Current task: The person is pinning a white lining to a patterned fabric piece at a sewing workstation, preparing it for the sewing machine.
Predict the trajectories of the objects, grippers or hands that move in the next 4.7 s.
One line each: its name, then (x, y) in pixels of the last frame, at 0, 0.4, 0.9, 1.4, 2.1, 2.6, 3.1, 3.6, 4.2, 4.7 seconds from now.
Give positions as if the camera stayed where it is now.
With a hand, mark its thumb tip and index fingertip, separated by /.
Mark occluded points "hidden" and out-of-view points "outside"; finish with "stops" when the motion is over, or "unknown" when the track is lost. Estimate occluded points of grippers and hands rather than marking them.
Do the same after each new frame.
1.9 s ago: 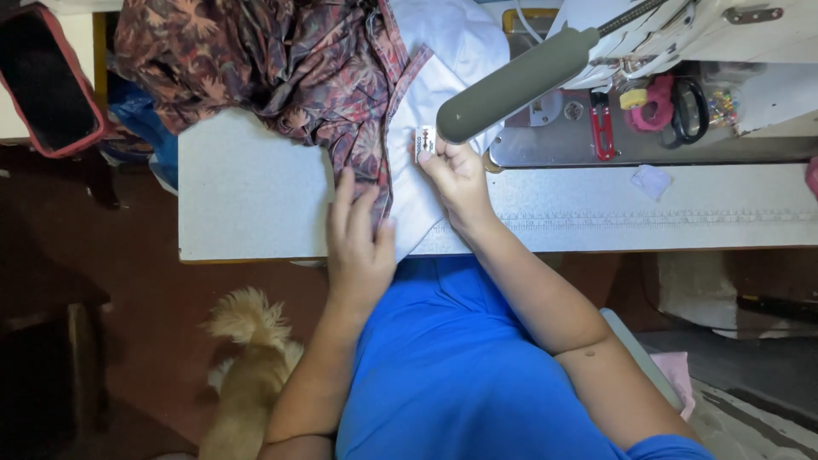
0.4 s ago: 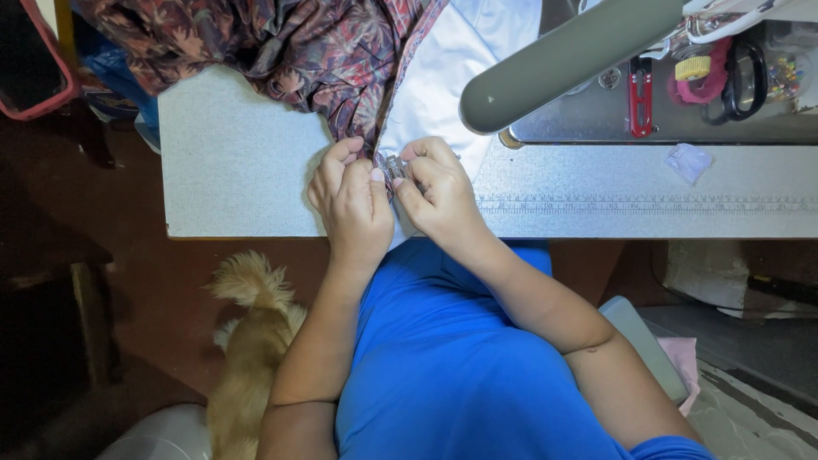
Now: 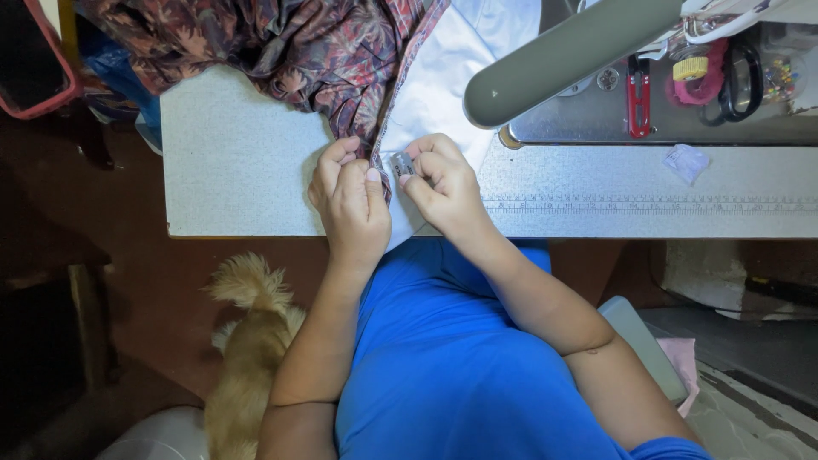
small metal razor blade: (403, 165) (394, 172) (392, 170) (421, 160) (392, 179) (389, 183) (389, 180) (390, 182) (414, 169) (392, 190)
left hand: (367, 169)/(372, 178) (368, 167)/(372, 175) (362, 165)/(368, 175) (393, 180)/(379, 190) (372, 185)/(369, 188) (370, 183)/(367, 188) (369, 184)/(367, 189) (362, 182)/(362, 191) (392, 191)/(374, 200) (370, 197)/(365, 202)
right hand: (407, 173)/(418, 190) (401, 178)/(414, 194) (400, 178)/(415, 194) (421, 170)/(430, 188) (396, 184)/(411, 202) (394, 190)/(408, 202) (394, 189)/(408, 201) (395, 190)/(410, 203) (416, 181)/(427, 197) (396, 195)/(411, 213)

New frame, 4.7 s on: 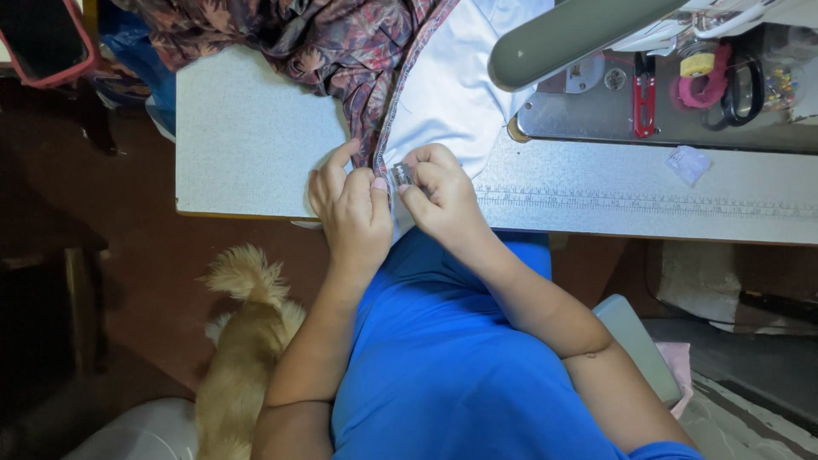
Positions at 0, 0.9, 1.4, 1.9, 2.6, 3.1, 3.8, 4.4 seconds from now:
floral patterned garment with white lining: (360, 55) (360, 56) (360, 54) (362, 55) (369, 37) stops
small metal razor blade: (403, 175) (397, 178) (398, 180) (399, 181) (442, 119) (418, 145) (406, 156) (404, 160)
left hand: (380, 181)/(375, 186) (370, 182)/(370, 189) (361, 183)/(366, 191) (360, 182)/(364, 188) (406, 159)/(394, 171) (390, 154)/(391, 160) (386, 155)/(389, 160) (384, 161)/(390, 163)
right hand: (406, 180)/(419, 199) (403, 186)/(416, 197) (403, 190)/(420, 202) (404, 191)/(420, 199) (437, 136)/(449, 150) (421, 154)/(435, 167) (412, 165)/(427, 179) (407, 167)/(420, 181)

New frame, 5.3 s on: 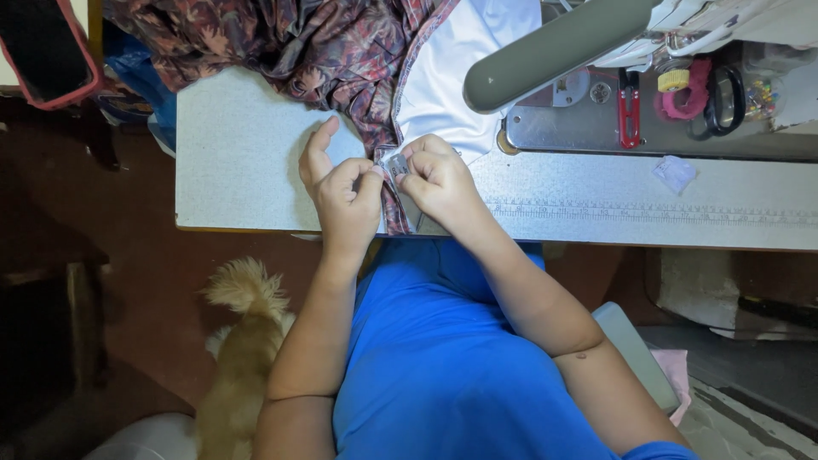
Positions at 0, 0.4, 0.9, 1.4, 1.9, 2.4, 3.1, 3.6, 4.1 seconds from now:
small metal razor blade: (396, 166) (392, 168) (393, 171) (391, 179) (389, 178) (392, 179) (478, 170) (515, 187) (515, 187)
left hand: (373, 169)/(376, 174) (376, 170)/(376, 178) (367, 177)/(368, 189) (366, 179)/(367, 190) (367, 181)/(368, 193) (364, 182)/(365, 194) (328, 166)/(295, 138) (279, 151)/(221, 120) (278, 150)/(220, 119)
right hand: (400, 176)/(421, 189) (395, 178)/(416, 188) (401, 180)/(418, 187) (397, 187)/(413, 193) (396, 186)/(410, 192) (398, 187)/(409, 192) (479, 176)/(487, 187) (513, 206)/(528, 183) (523, 218)/(568, 152)

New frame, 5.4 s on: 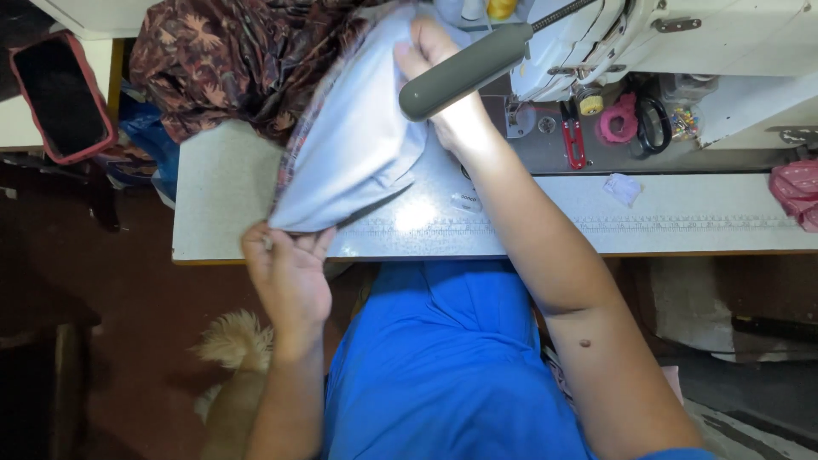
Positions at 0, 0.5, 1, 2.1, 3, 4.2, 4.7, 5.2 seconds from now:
floral patterned garment with white lining: (313, 96) (325, 98) (331, 106) (334, 108) (337, 107) (340, 107) (339, 111) (338, 113)
small metal razor blade: (465, 202) (465, 202) hidden (449, 176) (483, 162) (459, 164) (433, 165) (425, 179)
left hand: (274, 227)/(274, 225) (353, 236)/(337, 211) (347, 213)/(330, 194) (390, 181)/(377, 158) (424, 227)/(392, 189) (417, 181)/(397, 186) (395, 190)/(392, 192) (400, 193)/(393, 196)
right hand: (397, 43)/(410, 61) (386, 3)/outside (459, 191)/(460, 173) (451, 170)/(451, 175) (492, 158)/(491, 153) (457, 174)/(451, 166) (422, 177)/(426, 175) (423, 188)/(433, 198)

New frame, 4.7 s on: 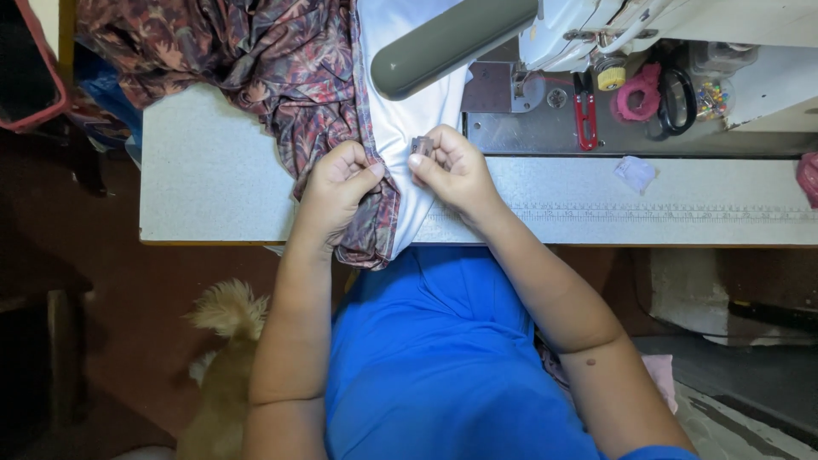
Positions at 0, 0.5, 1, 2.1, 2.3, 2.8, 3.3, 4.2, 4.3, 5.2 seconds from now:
small metal razor blade: (421, 147) (408, 167) (403, 176) (401, 176) (399, 177) (403, 179) (394, 182) stops
left hand: (380, 171)/(377, 172) (384, 176)/(376, 179) (388, 183)/(379, 184) (378, 187)/(372, 186) (379, 187)/(373, 186) (366, 187)/(363, 185) (368, 190)/(365, 185) (382, 195)/(372, 194) stops
right hand: (410, 157)/(415, 155) (408, 172)/(420, 184) (403, 179)/(419, 193) (403, 180)/(415, 194) (401, 180)/(413, 194) (402, 183)/(419, 198) (399, 185)/(414, 198) (397, 195)/(412, 207) stops

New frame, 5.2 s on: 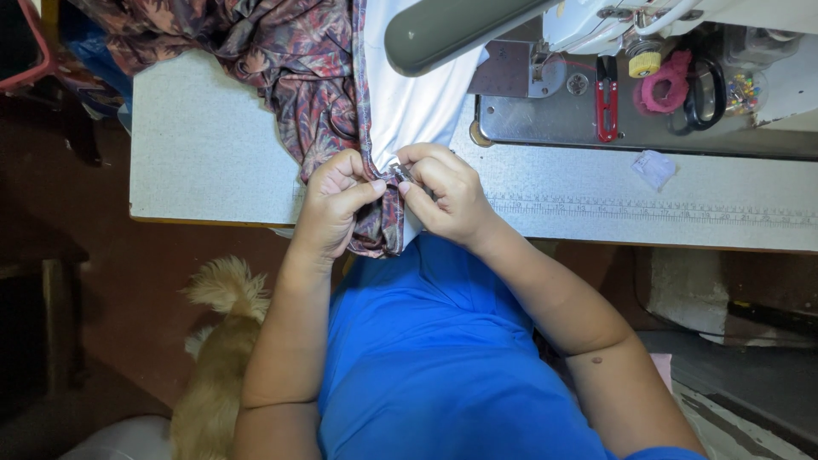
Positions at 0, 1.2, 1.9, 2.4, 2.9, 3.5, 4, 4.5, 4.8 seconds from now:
small metal razor blade: (400, 174) (414, 166) (397, 184) (395, 186) (411, 176) (398, 194) (393, 194) stops
left hand: (387, 183)/(378, 181) (384, 183)/(373, 191) (374, 189)/(363, 191) (372, 194)/(359, 194) (383, 195)/(373, 203) (376, 197)/(366, 198) (374, 200)/(363, 201) (361, 204)/(352, 201) (363, 206)/(354, 203)
right hand: (399, 178)/(418, 195) (414, 175)/(429, 187) (397, 191)/(416, 203) (395, 193)/(414, 204) (412, 183)/(427, 198) (397, 200)/(415, 215) stops

